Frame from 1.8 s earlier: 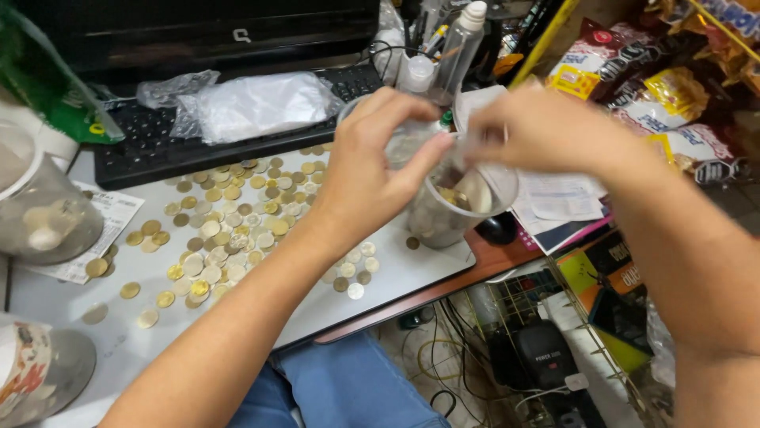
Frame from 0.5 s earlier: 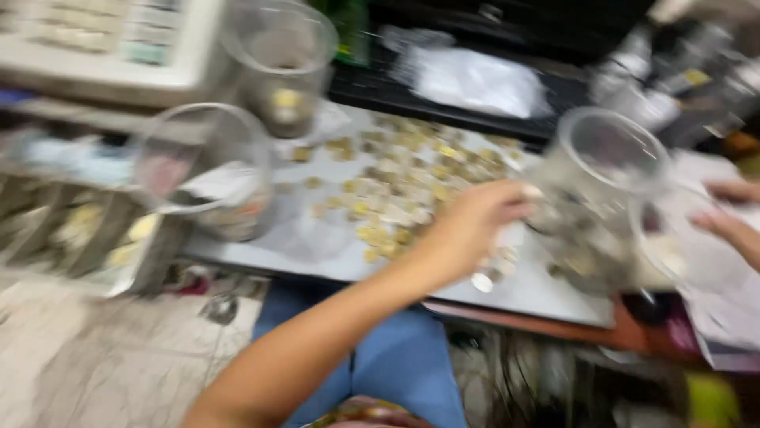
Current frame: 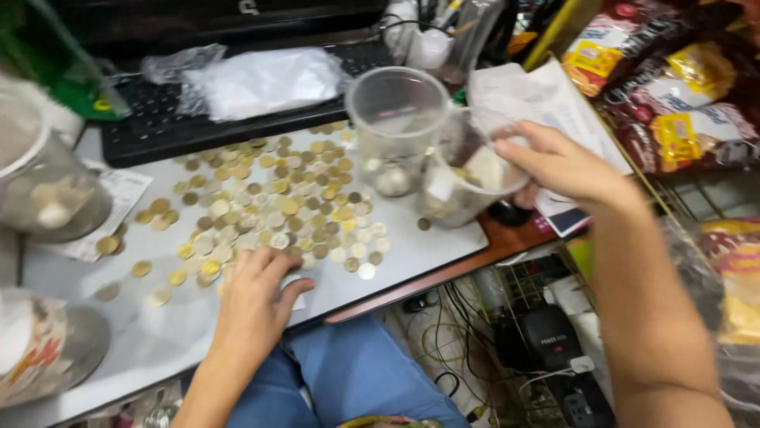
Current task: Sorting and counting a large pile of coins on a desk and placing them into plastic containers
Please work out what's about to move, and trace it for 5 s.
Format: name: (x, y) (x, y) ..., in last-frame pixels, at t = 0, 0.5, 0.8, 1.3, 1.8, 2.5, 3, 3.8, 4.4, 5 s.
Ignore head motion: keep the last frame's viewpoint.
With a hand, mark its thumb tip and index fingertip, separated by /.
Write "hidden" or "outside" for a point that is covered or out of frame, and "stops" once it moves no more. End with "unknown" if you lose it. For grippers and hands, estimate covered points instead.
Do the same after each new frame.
small white paper slip: (293, 291) (291, 298) (295, 293) (302, 284) (302, 284) (302, 284) (302, 284) (311, 280) stops
black marker pen: hidden hidden hidden hidden hidden (324, 260) (347, 322) (358, 268) stops
black marker cap: hidden hidden hidden hidden hidden (310, 220) (298, 358) (319, 348) stops
left hand: (311, 283)/(300, 266) (311, 278)/(298, 258) (355, 234)/(340, 215) (308, 258)/(289, 248) (268, 306)/(252, 297) (271, 358)/(254, 349) (315, 363)/(289, 372) (320, 323)/(306, 293) (322, 323)/(307, 292) (305, 330)/(308, 293)
right hand: (501, 153)/(489, 146) (535, 107)/(515, 98) (490, 114)/(483, 104) (393, 115)/(397, 111) unknown

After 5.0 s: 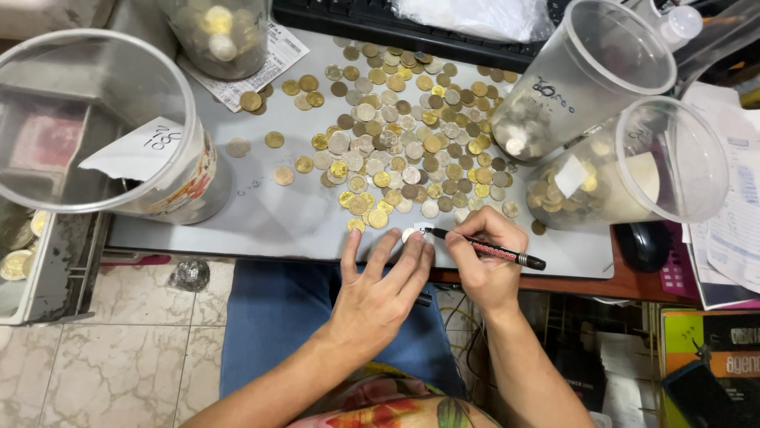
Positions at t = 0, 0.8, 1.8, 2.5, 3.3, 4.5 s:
black marker pen: (487, 248) (491, 247) (609, 326) outside (599, 365) hidden
black marker cap: (422, 301) (424, 300) (670, 52) (668, 90) (537, 325) hidden
left hand: (408, 279)/(428, 246) (407, 279)/(429, 248) (654, 30)/(661, 27) (630, 86)/(699, 92) (528, 326)/(568, 310) (377, 233)/(349, 183)
right hand: (452, 232)/(457, 241) (456, 229)/(461, 238) (581, 305)/(575, 302) (723, 291)/(740, 278) (561, 341)/(566, 329) unknown

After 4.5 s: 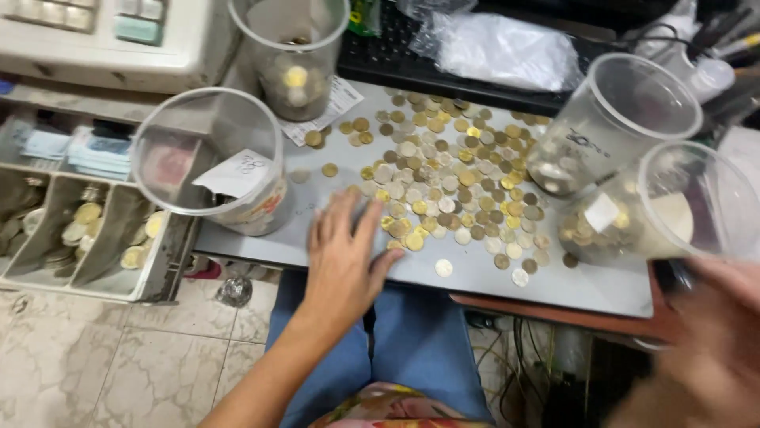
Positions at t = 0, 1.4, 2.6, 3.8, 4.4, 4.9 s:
left hand: (404, 251)/(382, 205) (429, 314)/(438, 347) (428, 302)/(438, 321) (433, 304)/(447, 326) (439, 309)/(456, 333) (435, 302)/(452, 325)

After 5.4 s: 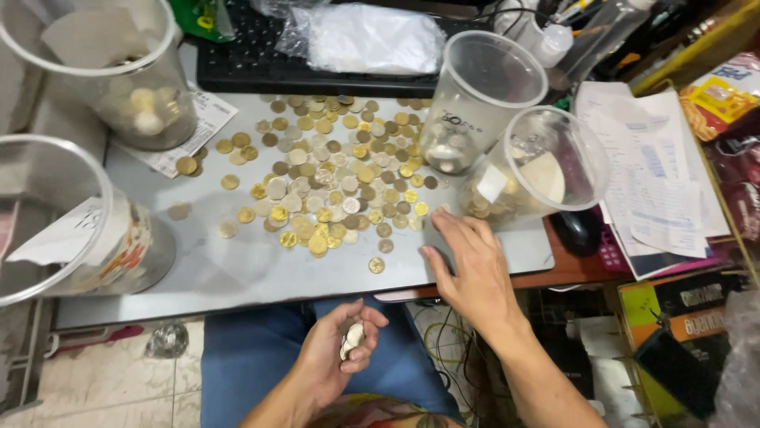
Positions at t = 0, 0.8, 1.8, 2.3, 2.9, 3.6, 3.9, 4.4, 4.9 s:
handful of silver coins: (353, 340) (361, 339) (334, 335) (332, 335) (337, 334) (327, 335) (327, 340) (317, 338) (318, 339)
left hand: (363, 305)/(382, 323) (367, 302)/(392, 314) (341, 305)/(362, 316) (339, 304)/(360, 315) (344, 304)/(367, 313) (333, 306)/(358, 311) (332, 307)/(344, 315) (324, 308)/(345, 312) (325, 309)/(348, 314)
right hand: (425, 250)/(432, 216) (390, 325)/(385, 285) (378, 289)/(378, 246) (363, 256)/(368, 212) (335, 294)/(335, 227) (342, 299)/(351, 242) (311, 318)/(296, 265) (314, 287)/(313, 232) (306, 292)/(300, 225)

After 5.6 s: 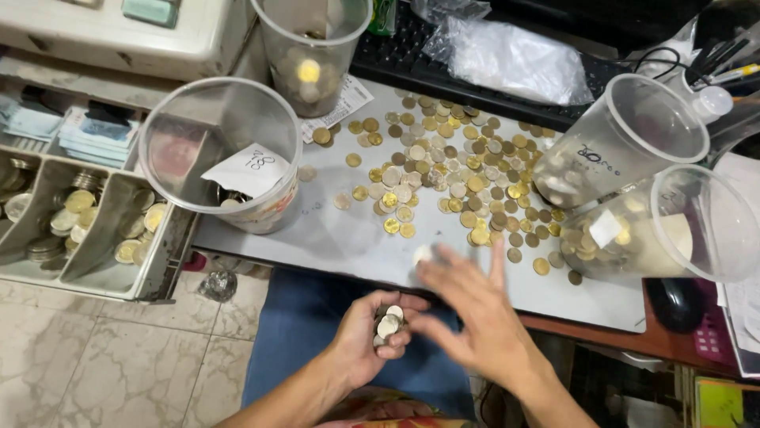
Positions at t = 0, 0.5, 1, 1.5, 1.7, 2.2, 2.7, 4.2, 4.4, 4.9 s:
right hand: (413, 321)/(414, 272) (374, 287)/(373, 228) (402, 331)/(396, 282) (375, 263)/(376, 201) (380, 267)/(383, 200) (375, 255)/(381, 185) (390, 274)/(388, 214) (408, 289)/(409, 243) (412, 327)/(401, 280) (416, 243)/(429, 183)

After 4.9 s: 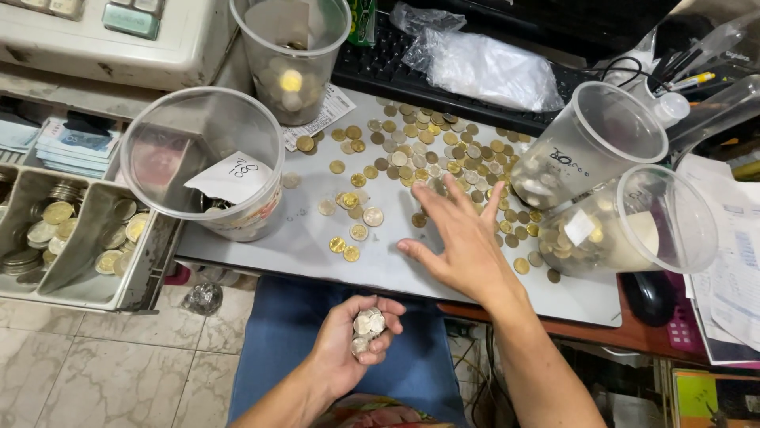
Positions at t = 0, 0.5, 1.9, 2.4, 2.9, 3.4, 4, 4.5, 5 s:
handful of silver coins: (367, 329) (369, 331) hidden (340, 322) (415, 261) (388, 285) (291, 286) (320, 313) (341, 329)
left hand: (376, 301)/(400, 310) (377, 298)/(382, 312) (344, 313)/(358, 325) (355, 285)/(365, 315) (414, 218)/(434, 258) (399, 238)/(413, 274) (292, 240)/(315, 269) (330, 267)/(344, 299) (355, 297)/(365, 314)
right hand: (399, 247)/(410, 188) (382, 333)/(367, 299) (143, 335)/(115, 331) (497, 289)/(497, 278) (701, 310)/(693, 306) (474, 282)/(472, 272) (383, 246)/(377, 227) (373, 222)/(373, 169) (383, 274)/(384, 225)

